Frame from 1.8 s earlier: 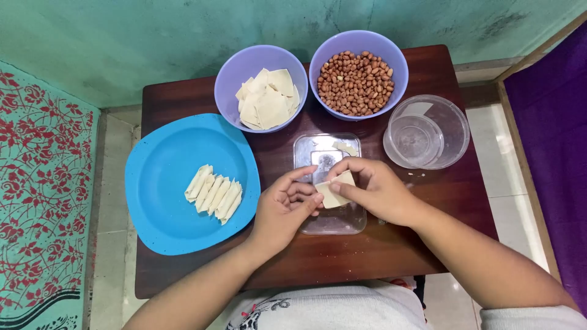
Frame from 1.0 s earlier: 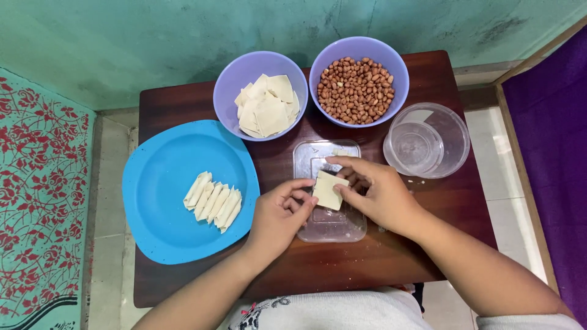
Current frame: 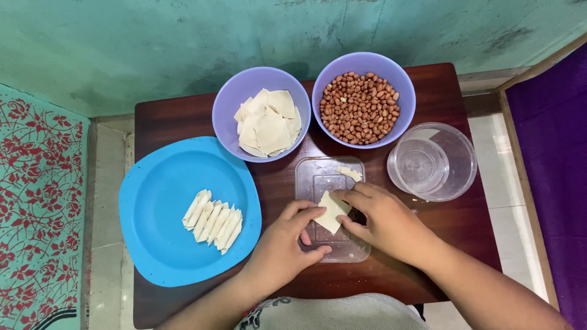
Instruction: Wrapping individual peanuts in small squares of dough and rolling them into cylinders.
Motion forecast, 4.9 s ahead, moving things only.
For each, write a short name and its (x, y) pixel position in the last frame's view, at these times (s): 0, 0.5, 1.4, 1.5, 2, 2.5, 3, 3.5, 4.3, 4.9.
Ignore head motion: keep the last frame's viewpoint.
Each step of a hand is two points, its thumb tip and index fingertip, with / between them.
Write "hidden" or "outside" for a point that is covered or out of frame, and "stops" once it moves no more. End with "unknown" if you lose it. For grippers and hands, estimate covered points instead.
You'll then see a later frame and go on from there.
small pale dough square: (331, 212) (332, 212) (334, 236) stops
left hand: (324, 254)/(325, 213) (321, 236)/(324, 222) (327, 240)/(329, 221) (328, 227)/(330, 209) (326, 111)/(332, 114) (319, 105)/(328, 109) (346, 142)/(339, 146) (329, 258)/(330, 245) (326, 247)/(328, 242) (325, 247)/(327, 238)
right hand: (344, 222)/(335, 194) (344, 224)/(343, 218) (361, 207)/(351, 192) (371, 194)/(366, 181) (361, 107)/(353, 104) (349, 113)/(352, 108) (368, 165)/(375, 157) (340, 249)/(342, 239) stops

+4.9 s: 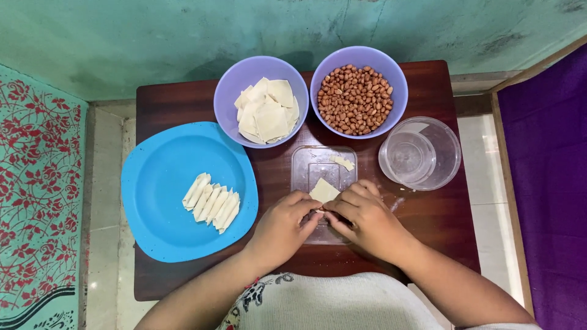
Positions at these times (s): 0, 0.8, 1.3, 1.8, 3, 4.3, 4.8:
right hand: (328, 215)/(330, 210) (391, 184)/(416, 161) (390, 187)/(405, 180) (344, 215)/(346, 206) (326, 214)/(324, 209) (325, 220)/(320, 214) (327, 214)/(320, 207)

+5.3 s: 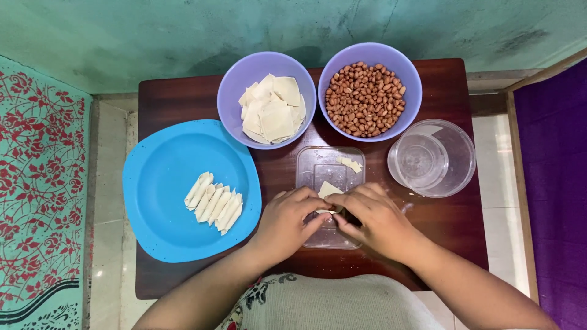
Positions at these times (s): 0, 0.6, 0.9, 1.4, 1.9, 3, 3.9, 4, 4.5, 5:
left hand: (327, 217)/(326, 210) (328, 211)/(325, 207) (323, 213)/(324, 208) (325, 216)/(324, 208) (326, 213)/(326, 208) (327, 208)/(325, 203) (326, 207)/(325, 201) (327, 206)/(324, 201) (327, 205)/(324, 199) (327, 202)/(325, 195)
right hand: (336, 215)/(327, 197) (336, 215)/(330, 200) (339, 213)/(329, 206) (335, 215)/(326, 203) (337, 213)/(325, 193) (333, 212)/(324, 193) (333, 210)/(327, 192) (334, 209)/(325, 191) (334, 205)/(326, 187) (333, 201)/(327, 182)

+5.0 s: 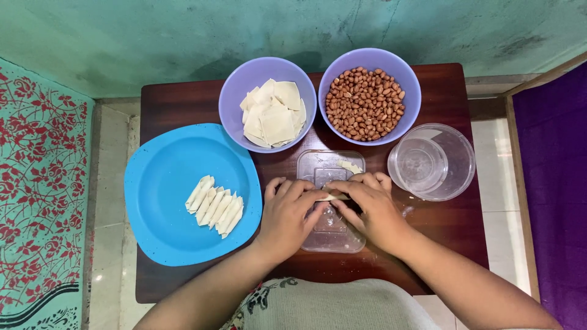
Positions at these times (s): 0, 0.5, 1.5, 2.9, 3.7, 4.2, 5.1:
small pale dough square: (329, 197) (331, 196) (329, 193) (323, 190) (327, 198) (331, 207) (329, 210)
left hand: (327, 204)/(324, 197) (326, 200)/(324, 197) (326, 198)/(322, 195) (324, 198)/(323, 179) (326, 205)/(324, 192) (332, 215)/(328, 203) (333, 217)/(323, 181)
right hand: (333, 202)/(327, 184) (330, 208)/(329, 189) (332, 202)/(324, 185) (330, 194)/(327, 184) (335, 208)/(330, 186) (336, 211)/(333, 199) (335, 213)/(332, 205)

